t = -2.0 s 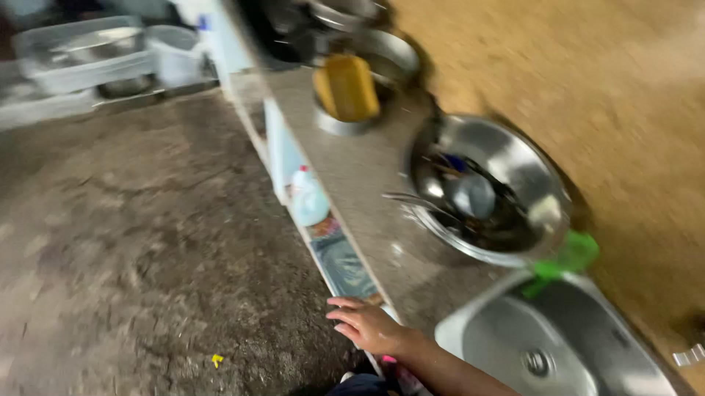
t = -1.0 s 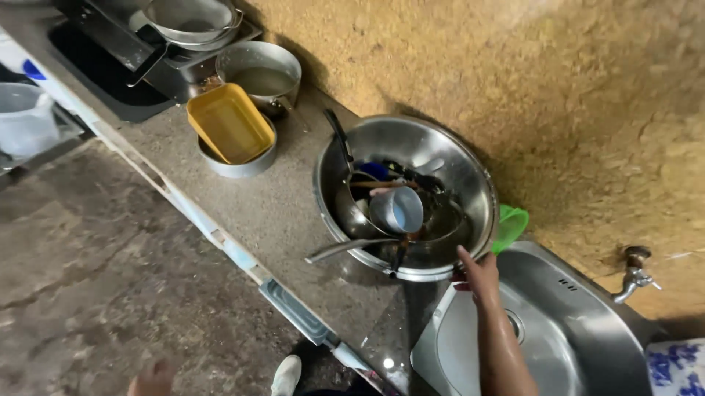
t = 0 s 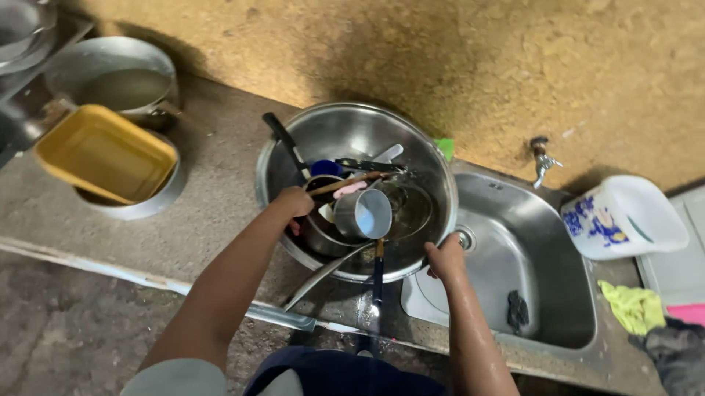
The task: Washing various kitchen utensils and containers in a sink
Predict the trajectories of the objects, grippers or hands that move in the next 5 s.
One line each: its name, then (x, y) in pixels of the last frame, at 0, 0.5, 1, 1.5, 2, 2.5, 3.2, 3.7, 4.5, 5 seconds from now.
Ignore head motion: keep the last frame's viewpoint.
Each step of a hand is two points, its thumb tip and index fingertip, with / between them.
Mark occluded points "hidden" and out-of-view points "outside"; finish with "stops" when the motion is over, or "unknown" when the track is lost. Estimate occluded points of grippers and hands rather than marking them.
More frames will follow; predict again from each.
steel mixing bowl with yellow residue: (357, 191) (359, 189) (364, 195) (365, 193) (359, 196) (355, 194) (351, 194) (352, 190) (370, 184) (370, 184)
small black-handled saucepan: (333, 216) (343, 197) (307, 131) (240, 89) (259, 107) (249, 124) (253, 114) stops
small metal cup: (363, 213) (342, 204) (298, 131) (246, 98) (265, 112) (255, 129) (252, 120) stops
bunch of utensils with wooden spoons and strainer: (386, 233) (386, 233) (386, 233) (386, 233) (386, 233) (386, 233) (360, 214) (358, 219) (393, 222) (377, 220)
left hand: (307, 213)/(301, 213) (314, 198)/(309, 197) (261, 143)/(268, 143) (226, 119)/(218, 117) (247, 131)/(248, 136) (250, 142)/(225, 143) (334, 218)/(328, 183) (341, 219)/(330, 206) (388, 229)/(359, 223) (375, 231)/(348, 210)
right hand: (429, 244)/(441, 245) (404, 236)/(400, 199) (406, 237)/(406, 210) (401, 237)/(400, 222) (396, 243)/(395, 231) (417, 239)/(447, 221) (406, 241)/(440, 230) (405, 243)/(437, 231) (407, 235)/(442, 209) (365, 186)/(368, 188)

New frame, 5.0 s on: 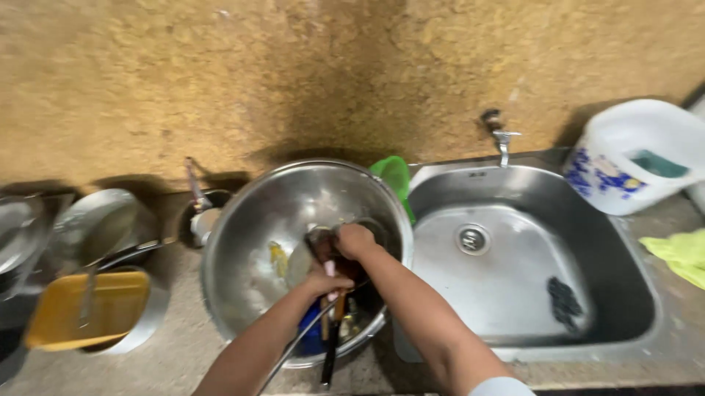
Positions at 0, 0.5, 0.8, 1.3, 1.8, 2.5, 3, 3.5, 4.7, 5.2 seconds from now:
small metal cup: (205, 224) (205, 224) (205, 224) (205, 224) (205, 224) (205, 224) (205, 224) (205, 224) (205, 224) (198, 238)
bunch of utensils with wooden spoons and strainer: (334, 284) (321, 282) (325, 274) (334, 277) (347, 259) (518, 250) (450, 262) (460, 257) (452, 254) (452, 254)
small glass jar: (350, 231) (471, 215) (541, 270) (527, 279) stops
left hand: (355, 284)/(329, 268) (337, 275)/(329, 280) (336, 269)/(331, 281) (341, 270)/(334, 285) (356, 257)/(350, 253) (522, 250)/(496, 235) (459, 258)/(435, 256) (362, 236)/(369, 233) (224, 218)/(199, 209) (186, 239)/(179, 237)
right hand: (334, 239)/(340, 238) (473, 223)/(473, 224) (529, 277)/(529, 280) (509, 279)/(513, 267) (388, 255)/(416, 213) (538, 247)/(537, 248) (454, 273)/(453, 275) (471, 252)/(482, 249) unknown

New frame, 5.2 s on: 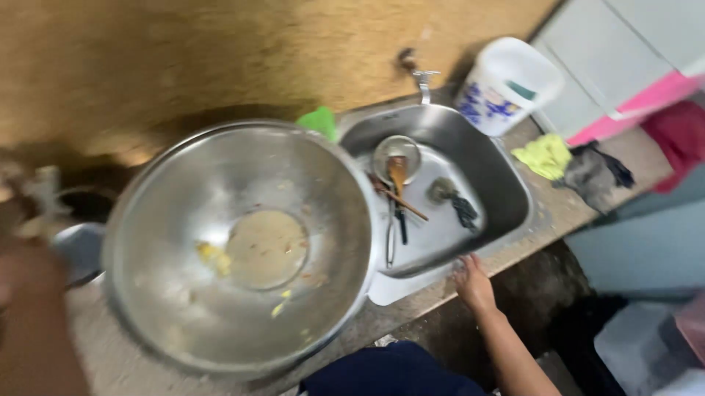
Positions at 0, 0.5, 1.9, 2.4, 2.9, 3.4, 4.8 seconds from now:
steel mixing bowl with yellow residue: (245, 246) (245, 246) (245, 246) (245, 246) (245, 246) (261, 232) (421, 141)
small metal cup: (77, 251) (300, 173) (409, 252) stops
green plastic funnel: (318, 123) (318, 123) (318, 123) (351, 138) (363, 167) stops
metal tap handle: (425, 75) (425, 75) (425, 75) (425, 75) (417, 74) (416, 71) (405, 76)
left hand: (54, 258)/(37, 259) (257, 159)/(256, 143) (372, 296)/(358, 273) outside (186, 387)/(161, 391) (133, 323)/(110, 325) (384, 75)/(388, 46)
right hand: (455, 272)/(461, 254) (472, 241)/(472, 229) (405, 106)/(407, 86) (364, 123)/(361, 122) (412, 84)/(415, 66) (410, 74)/(414, 70) (391, 81)/(375, 72)

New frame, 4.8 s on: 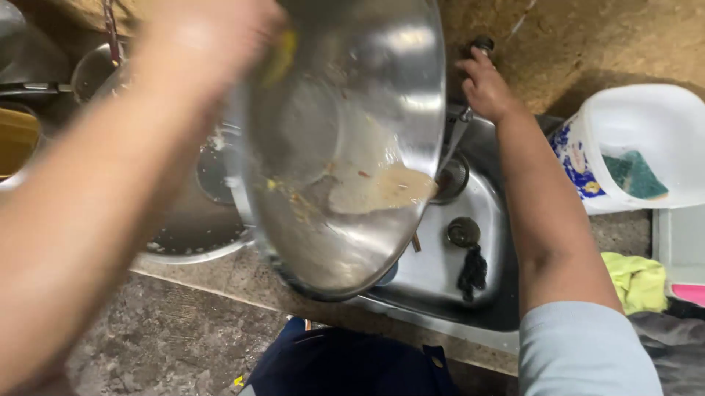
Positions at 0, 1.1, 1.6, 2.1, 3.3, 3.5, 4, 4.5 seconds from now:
steel mixing bowl with yellow residue: (336, 143) (419, 203) (416, 207) (407, 200) (423, 182) (424, 179) stops
dark steel wool scourer: (473, 273) (473, 273) (473, 273) (474, 271) (457, 183) (451, 165) (383, 229) (379, 231)
left hand: (253, 25)/outside (354, 180)/(358, 166) (355, 172)/(355, 164) (361, 170)/(361, 167) (386, 166)/(377, 169) (384, 168)/(375, 170) (383, 174)/(382, 176) (379, 174)/(375, 177)
right hand: (468, 82)/(456, 63) (490, 184)/(485, 180) (478, 300)/(478, 296) (465, 269)/(485, 252) (466, 210)/(461, 184) (442, 195)/(437, 175) (372, 245)/(368, 210) (409, 187)/(413, 182)

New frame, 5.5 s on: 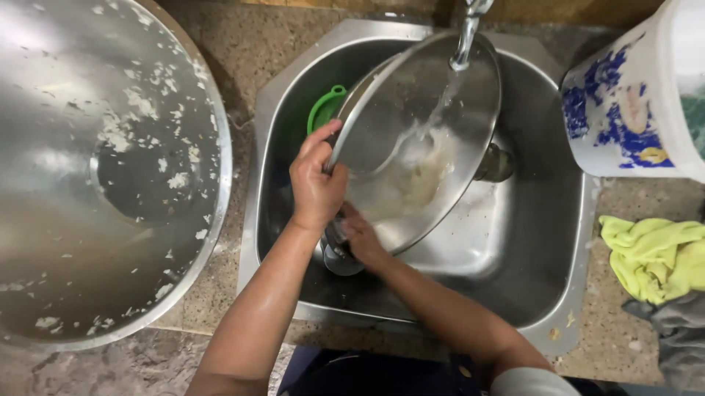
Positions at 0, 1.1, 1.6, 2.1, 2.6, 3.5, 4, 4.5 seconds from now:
steel mixing bowl with yellow residue: (413, 148) (405, 158) (395, 168) (393, 182) (391, 179) (401, 179) (402, 184) (401, 197)
dark steel wool scourer: (339, 233) (421, 189) (380, 256) (340, 248) (361, 188) (429, 116) (345, 89) (380, 75)
left hand: (335, 164)/(335, 169) (333, 172)/(324, 180) (320, 140)/(315, 144) (318, 186)/(321, 135) (319, 180)/(320, 132) (332, 200)/(323, 151) (326, 198)/(315, 156) (326, 208)/(317, 162)
right hand: (346, 220)/(345, 200) (416, 206)/(415, 188) (400, 274)/(377, 244) (350, 258)/(341, 229) (388, 192)/(384, 173) (411, 127)/(441, 114) (361, 105)/(358, 82) (387, 98)/(389, 73)

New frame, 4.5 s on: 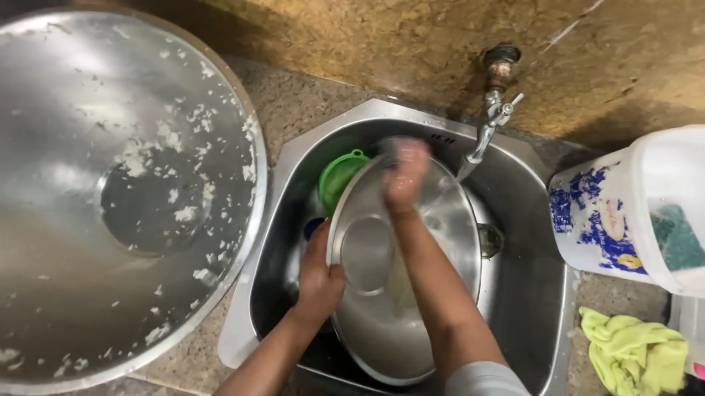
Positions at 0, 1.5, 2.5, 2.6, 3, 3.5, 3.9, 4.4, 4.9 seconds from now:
steel mixing bowl with yellow residue: (404, 267) (407, 276) (444, 265) (433, 267) (427, 276) (426, 274) (417, 272) (427, 276) (424, 266)
dark steel wool scourer: (394, 152) (380, 323) (428, 206) (485, 202) (419, 195) (385, 222) (486, 203) (493, 184) (493, 181)
left hand: (331, 266)/(331, 221) (368, 229)/(359, 186) (416, 175)/(412, 186) (400, 173)/(401, 186) (389, 154)/(402, 181) (381, 145)/(407, 185) (378, 148)/(406, 179) (375, 159)/(409, 183) (366, 205)/(367, 213)
right hand: (398, 172)/(403, 153) (377, 341)/(380, 310) (433, 213)/(436, 197) (473, 194)/(475, 185) (420, 195)/(419, 188) (379, 243)/(371, 231) (481, 205)/(478, 190) (487, 181)/(488, 173) (483, 188)/(486, 179)

